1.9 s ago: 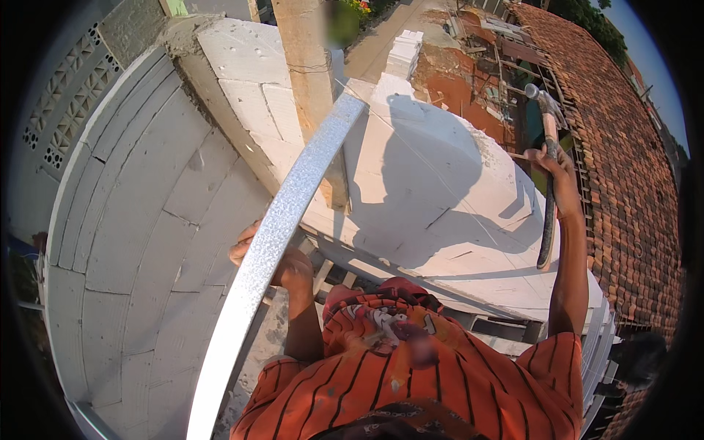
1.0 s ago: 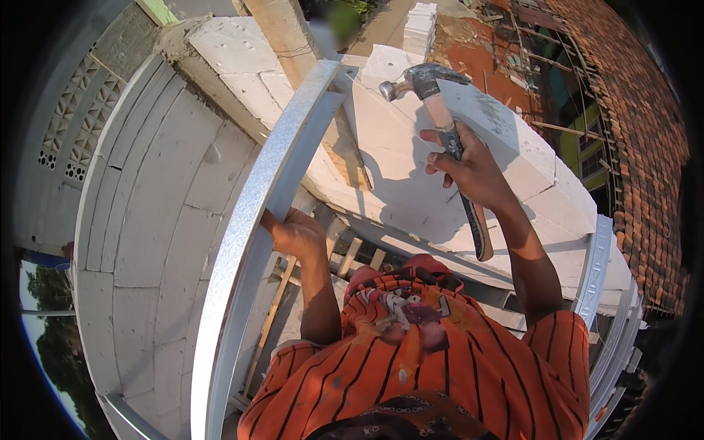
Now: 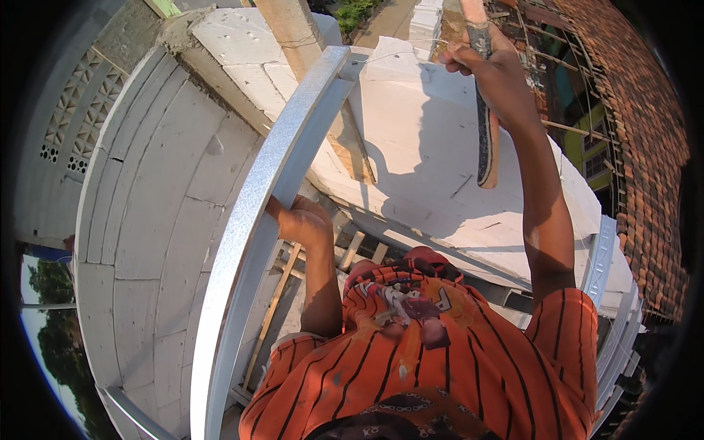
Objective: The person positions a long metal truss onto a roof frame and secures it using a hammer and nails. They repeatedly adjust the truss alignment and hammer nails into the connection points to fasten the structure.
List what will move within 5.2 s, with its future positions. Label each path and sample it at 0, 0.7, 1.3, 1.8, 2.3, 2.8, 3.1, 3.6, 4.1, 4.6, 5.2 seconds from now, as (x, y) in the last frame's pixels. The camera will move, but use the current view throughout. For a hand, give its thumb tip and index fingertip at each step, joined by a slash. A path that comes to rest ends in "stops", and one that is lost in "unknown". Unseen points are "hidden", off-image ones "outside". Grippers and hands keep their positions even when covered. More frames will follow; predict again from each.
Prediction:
claw hammer: (484, 71) (462, 78) (461, 78) (461, 85) (464, 79) (465, 75) (468, 58) (463, 26) (458, 42) (458, 29) (455, 27)
long galvanized metal truss channel: (251, 209) (254, 203) (254, 192) (250, 200) (252, 202) (252, 225) (254, 230) (262, 228) (268, 226) stops
left hand: (262, 192)/(248, 182) (267, 182)/(254, 171) (269, 171)/(260, 161) (286, 187)/(275, 159) (271, 182)/(266, 164) (268, 208)/(264, 191) (270, 207)/(265, 192) (283, 202)/(273, 193) (297, 201)/(279, 191) (305, 205)/(286, 188) (296, 199)/(281, 188)
right hand: (452, 55)/(453, 44) (433, 71)/(433, 59) (435, 71)/(440, 66) (436, 72)/(440, 64) (441, 70)/(445, 66) (438, 64)/(449, 66) (423, 23)/(440, 42) (403, 19)/(419, 33) (402, 41)/(420, 58) (403, 24)/(418, 31) (400, 24)/(417, 32)

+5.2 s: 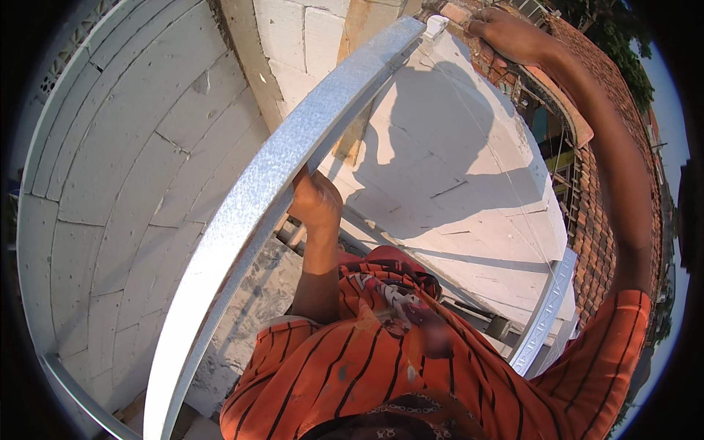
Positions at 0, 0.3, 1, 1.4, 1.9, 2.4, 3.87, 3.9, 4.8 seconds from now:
claw hammer: (514, 53) (515, 55) (503, 64) (524, 53) (514, 69) hidden hidden hidden hidden
left hand: (304, 158)/(294, 140) (301, 163)/(295, 143) (298, 159)/(291, 145) (311, 160)/(296, 138) (300, 155)/(292, 142) (306, 161)/(296, 139) (288, 147)/(273, 129) (287, 147)/(273, 129) (290, 150)/(279, 131)
right hand: (470, 28)/(476, 40) (471, 33)/(474, 43) (447, 31)/(463, 45) (475, 26)/(481, 37) (466, 38)/(468, 50) unknown

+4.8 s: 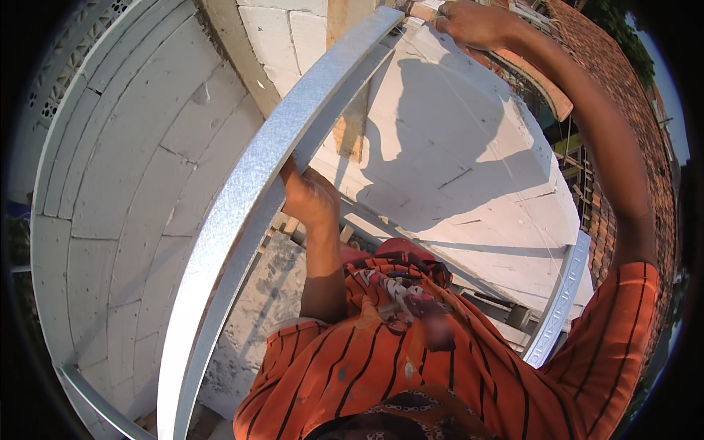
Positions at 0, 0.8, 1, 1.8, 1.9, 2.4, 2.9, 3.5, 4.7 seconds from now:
claw hammer: hidden hidden (510, 38) (508, 80) (495, 96) (491, 75) (519, 28) (514, 28) (509, 74)
left hand: (282, 152)/(271, 134) (293, 153)/(282, 140) (289, 153)/(279, 141) (291, 150)/(277, 139) (284, 148)/(268, 135) (275, 148)/(263, 131) (297, 143)/(275, 131) (310, 151)/(281, 122) (318, 134)/(302, 99)

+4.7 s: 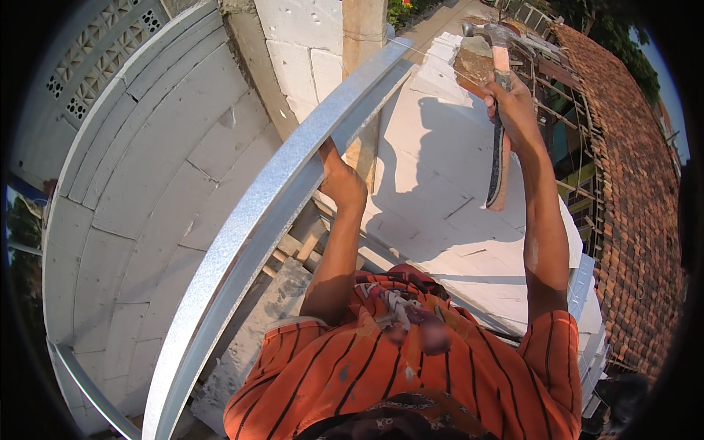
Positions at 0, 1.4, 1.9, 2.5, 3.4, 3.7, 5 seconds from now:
claw hammer: (503, 104) (440, 280) (442, 368) (438, 340) (437, 328) (440, 334) hidden
long galvanized metal truss channel: (269, 196) (343, 132) (343, 132) (210, 235) (231, 196) (224, 193) (252, 155)
left hand: (334, 161)/(321, 129) (413, 122)/(413, 118) (388, 70)/(356, 30) (359, 102)/(336, 47) (355, 93)/(347, 58) (353, 96)/(337, 48) (354, 77)/(326, 44)
right hand: (486, 82)/(490, 81) (430, 281)/(431, 265) (436, 361)/(439, 358) (434, 354)/(435, 351) (440, 351)/(440, 351) (441, 349)/(440, 348) (426, 348)/(424, 349)

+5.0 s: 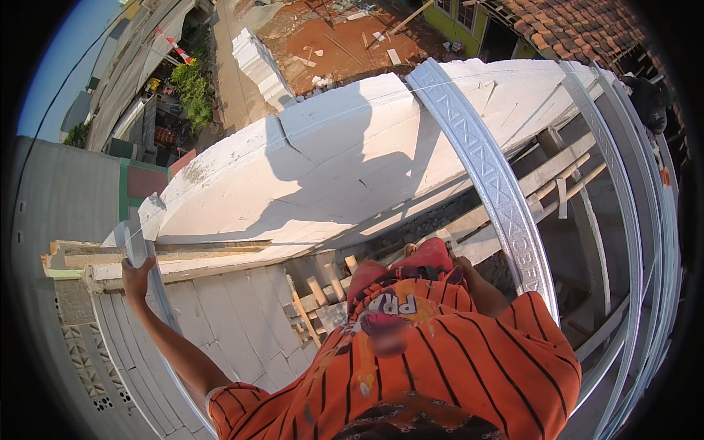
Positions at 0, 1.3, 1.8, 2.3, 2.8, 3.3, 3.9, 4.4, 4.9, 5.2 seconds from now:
claw hammer: hidden (389, 255) (376, 261) (366, 257) (313, 239) (278, 262) (331, 256) (346, 266) (346, 274) (348, 278)
long galvanized metal truss channel: (176, 341) (142, 323) stops
long embossed metal truss channel: (508, 209) (539, 264) (545, 279) (543, 214) (540, 160) (551, 192) (535, 230) (544, 213) (550, 185) (552, 211)
left hand: (152, 258)/(132, 258) (345, 208)/(373, 218) (346, 211)/(369, 224) (349, 215)/(362, 219) (279, 215)/(293, 218) (237, 259)/(249, 243) (291, 228)/(313, 222) (325, 220)/(355, 231) (336, 236)/(365, 247) (344, 238)/(361, 237)
right hand: (451, 263)/(452, 265) (528, 237)/(559, 201) (500, 252)/(535, 232) (511, 240)/(547, 227) (530, 224)/(549, 210) (529, 213)/(544, 184) (493, 212)/(522, 194) (493, 201)/(523, 180) (510, 201)/(537, 172) (502, 208)/(533, 184)

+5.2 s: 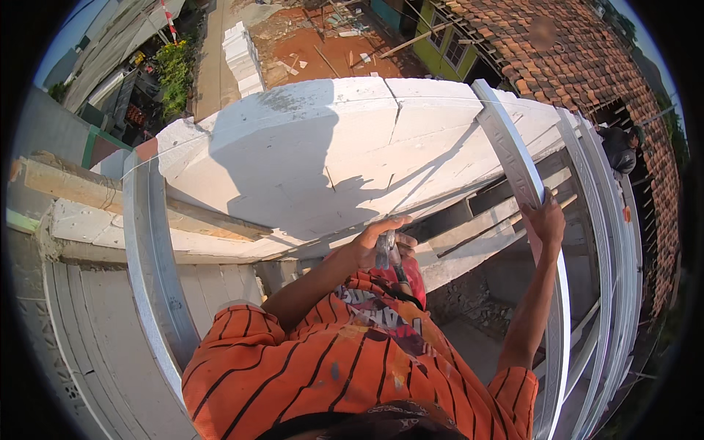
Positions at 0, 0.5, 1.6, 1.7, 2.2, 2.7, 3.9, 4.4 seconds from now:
long embossed metal truss channel: (544, 220) (547, 270) (550, 268) (551, 268) (550, 276) (550, 263) stops
right hand: (526, 206)/(547, 190) (520, 205)/(532, 197) (516, 204)/(538, 189) stops

